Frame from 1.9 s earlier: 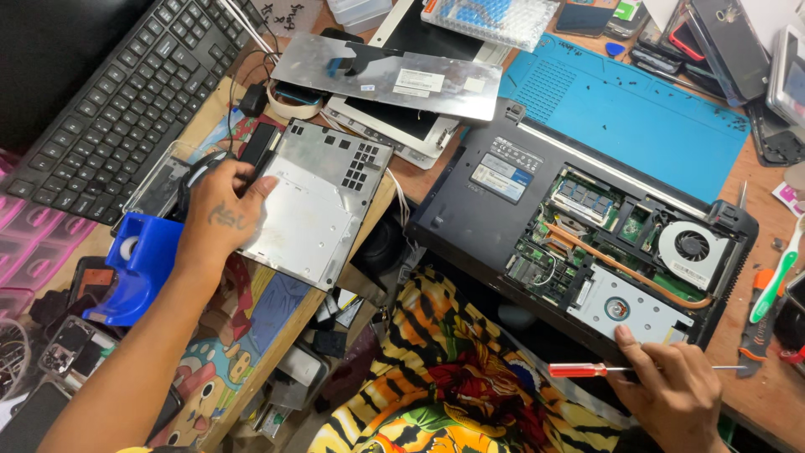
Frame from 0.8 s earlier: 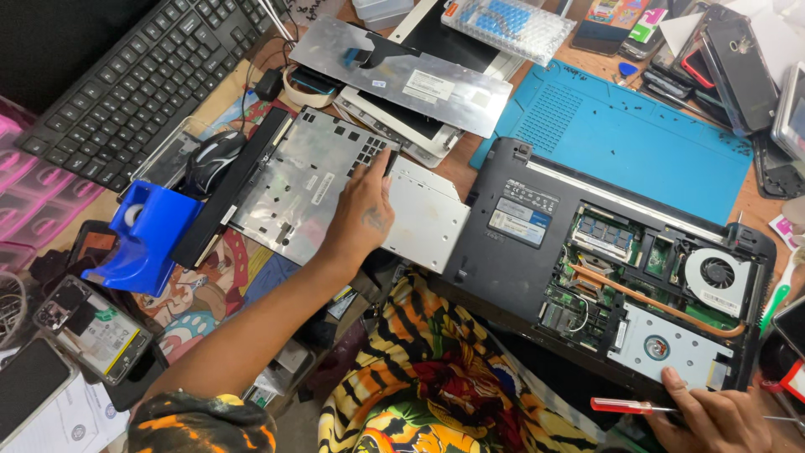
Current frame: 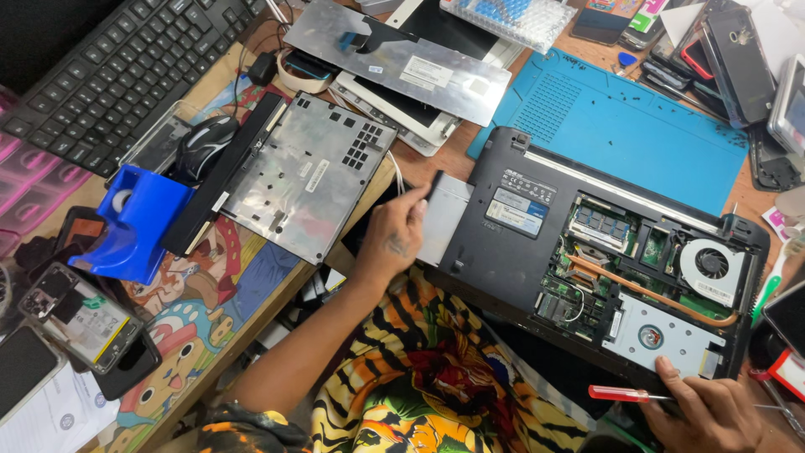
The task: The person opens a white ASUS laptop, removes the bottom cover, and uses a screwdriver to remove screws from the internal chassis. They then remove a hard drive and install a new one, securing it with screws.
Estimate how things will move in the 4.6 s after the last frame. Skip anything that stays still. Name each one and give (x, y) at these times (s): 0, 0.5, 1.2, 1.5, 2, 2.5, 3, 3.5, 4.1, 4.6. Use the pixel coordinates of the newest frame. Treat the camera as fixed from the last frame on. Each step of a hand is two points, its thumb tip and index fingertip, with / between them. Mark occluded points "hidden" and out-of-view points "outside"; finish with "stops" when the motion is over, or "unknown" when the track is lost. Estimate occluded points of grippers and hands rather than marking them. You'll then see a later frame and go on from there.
red-handled screwdriver: (657, 398) (656, 399) (634, 402) (634, 405) (629, 397) outside (795, 128) (746, 119) (769, 109) (782, 128)
left hand: (419, 206)/(426, 198) (480, 239)/(464, 198) (467, 215)/(456, 195) (460, 237)/(450, 214) (464, 231)/(455, 211) (552, 141)/(563, 127) (594, 67)/(601, 65) (538, 92)/(550, 90) (541, 85)/(553, 85) (649, 147)/(656, 131)
right hand: (648, 390)/(658, 374) (643, 390)/(657, 371) (617, 392)/(642, 367) (618, 389)/(644, 368) (620, 399)/(642, 366) (804, 337)/(795, 315) (731, 128)/(740, 129) (699, 123)/(708, 124) (710, 113)/(719, 116) (724, 127)/(731, 128)

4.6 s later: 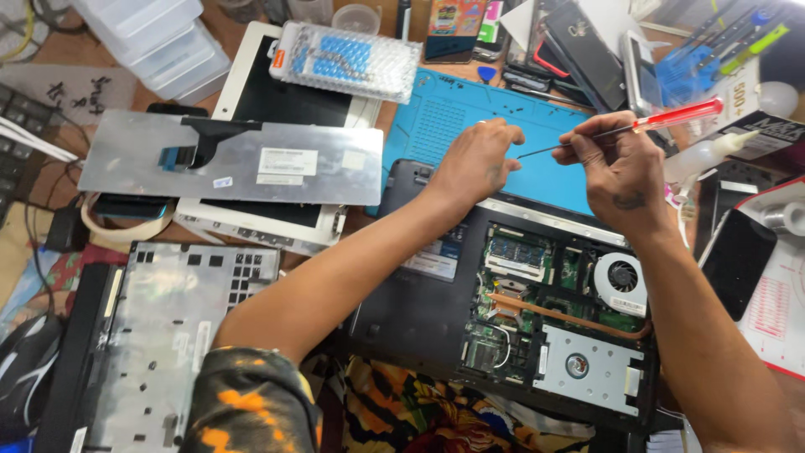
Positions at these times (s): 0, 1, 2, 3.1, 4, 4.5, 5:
red-handled screwdriver: (629, 127) (584, 88) (622, 141) (623, 177) (414, 204) (392, 208) (387, 219)
left hand: (516, 162)/(517, 144) (457, 114)/(471, 108) (477, 168)/(469, 162) (438, 205)/(436, 201) (346, 265)/(369, 250) (341, 265)/(366, 251) (359, 261)/(368, 244)
right hand: (578, 135)/(584, 133) (553, 93)/(557, 89) (557, 150)/(559, 141) (534, 191)/(542, 177) (388, 233)/(389, 230) (377, 232)/(369, 230) (364, 250)/(383, 242)

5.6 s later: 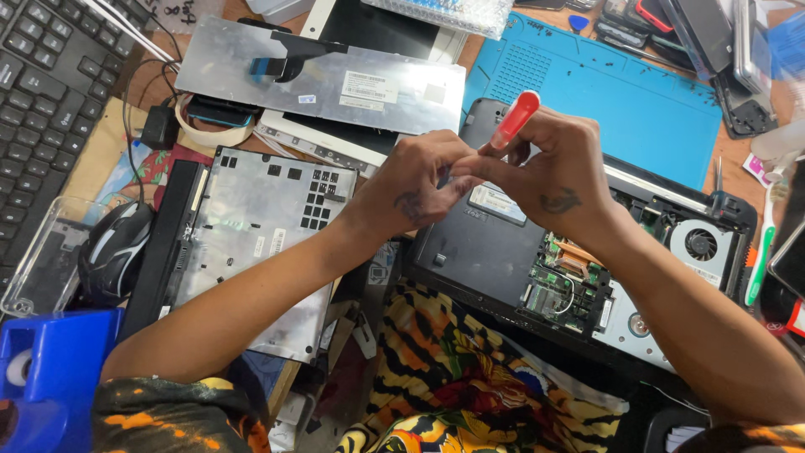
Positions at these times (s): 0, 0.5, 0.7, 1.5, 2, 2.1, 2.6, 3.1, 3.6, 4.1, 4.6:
red-handled screwdriver: (498, 142) (501, 136) (516, 135) (581, 133) (638, 114) (728, 96) outside outside outside outside outside
small black screw: hidden hidden (464, 189) (472, 196) (538, 166) (551, 160) (616, 130) stops
left hand: (470, 177)/(465, 179) (478, 172)/(472, 173) (457, 169)/(474, 158) (458, 211)/(431, 191) (460, 201)/(432, 186) (470, 190)/(451, 177) (636, 117)/(633, 94) (600, 67)/(615, 61) (614, 58)/(621, 56) (580, 70)/(582, 62) (595, 72)/(594, 68)
right hand: (460, 167)/(486, 152) (480, 156)/(474, 149) (489, 152)/(485, 150) (542, 149)/(532, 147) (597, 133)/(594, 116) (662, 109)/(654, 106) (761, 98)/(754, 101) (769, 94)/(770, 91) (767, 81)/(769, 82) (779, 79)/(783, 78) (790, 69)/(793, 67)

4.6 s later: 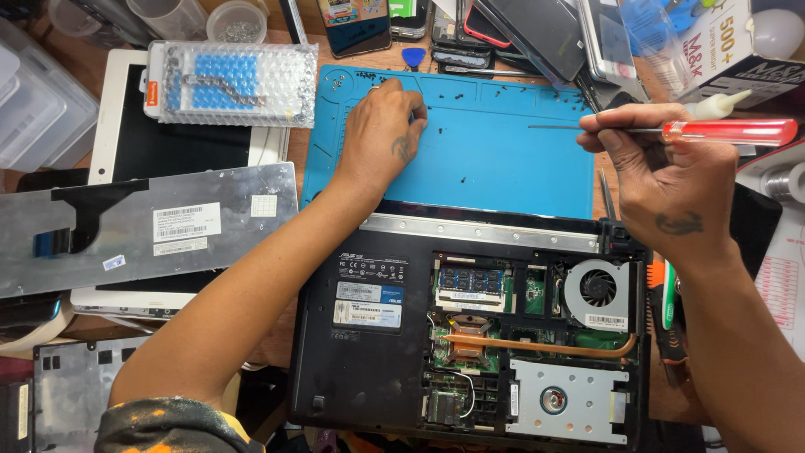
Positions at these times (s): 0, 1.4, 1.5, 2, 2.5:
red-handled screwdriver: (663, 130) (586, 50) (586, 47) (607, 59) (647, 63)
left hand: (420, 125)/(417, 121) (414, 120)/(419, 118) (415, 119)/(420, 119) (427, 119)/(422, 108) (496, 116)/(489, 102)
right hand: (603, 125)/(605, 122) (555, 57)/(546, 58) (554, 57)/(546, 57) (567, 64)/(558, 67) (592, 73)/(585, 71)

